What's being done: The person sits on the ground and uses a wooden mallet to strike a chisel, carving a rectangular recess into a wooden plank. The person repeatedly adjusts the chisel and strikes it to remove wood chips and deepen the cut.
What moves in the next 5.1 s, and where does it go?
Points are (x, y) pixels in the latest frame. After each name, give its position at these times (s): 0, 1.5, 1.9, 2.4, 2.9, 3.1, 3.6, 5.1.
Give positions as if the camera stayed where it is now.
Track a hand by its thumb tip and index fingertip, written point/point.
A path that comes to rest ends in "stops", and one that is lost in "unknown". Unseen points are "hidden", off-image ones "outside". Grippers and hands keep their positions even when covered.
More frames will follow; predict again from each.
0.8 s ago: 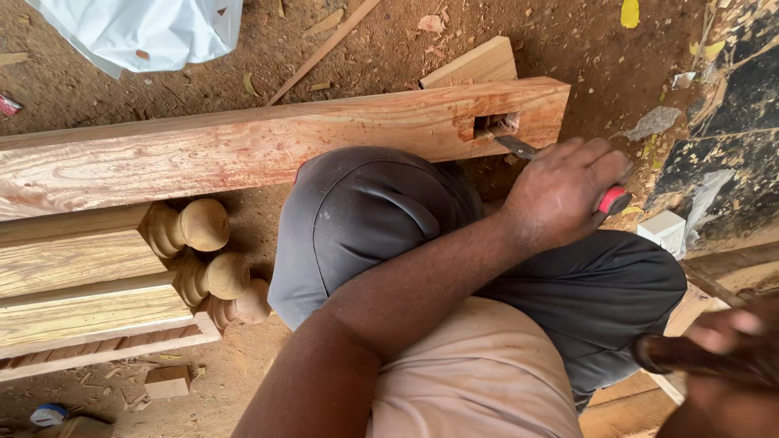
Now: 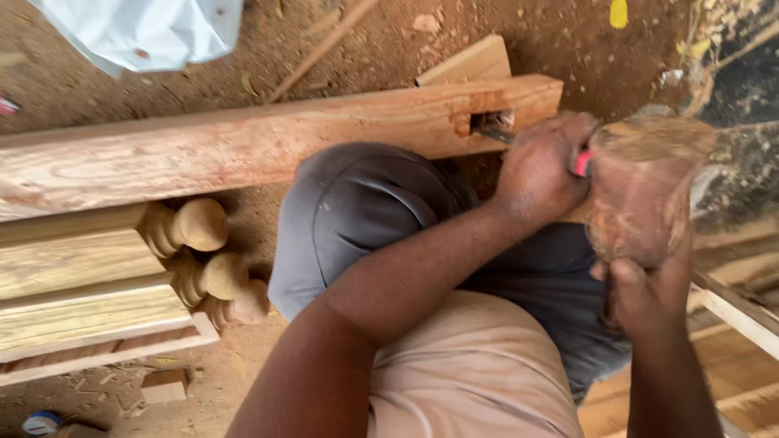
chisel with red and black handle: (536, 148) (558, 159) (546, 153) (542, 144) (528, 147) (572, 175) (534, 149) (538, 149)
wooden mallet: (638, 213) (684, 223) (754, 378) (717, 275) (626, 207) (719, 282) (659, 213) (736, 312)
left hand: (596, 156)/(589, 144) (603, 184)/(608, 171) (602, 167)/(600, 156) (585, 159)/(585, 150) (585, 164)/(578, 144) (613, 186)/(612, 185) (586, 145)/(582, 135) (592, 156)/(588, 149)
right hand: (683, 277)/(693, 227) (696, 282)/(670, 233) (705, 299)/(682, 252) (680, 284)/(665, 229) (633, 268)/(655, 208) (749, 313)/(708, 257) (667, 274)/(667, 223) (706, 311)/(689, 250)

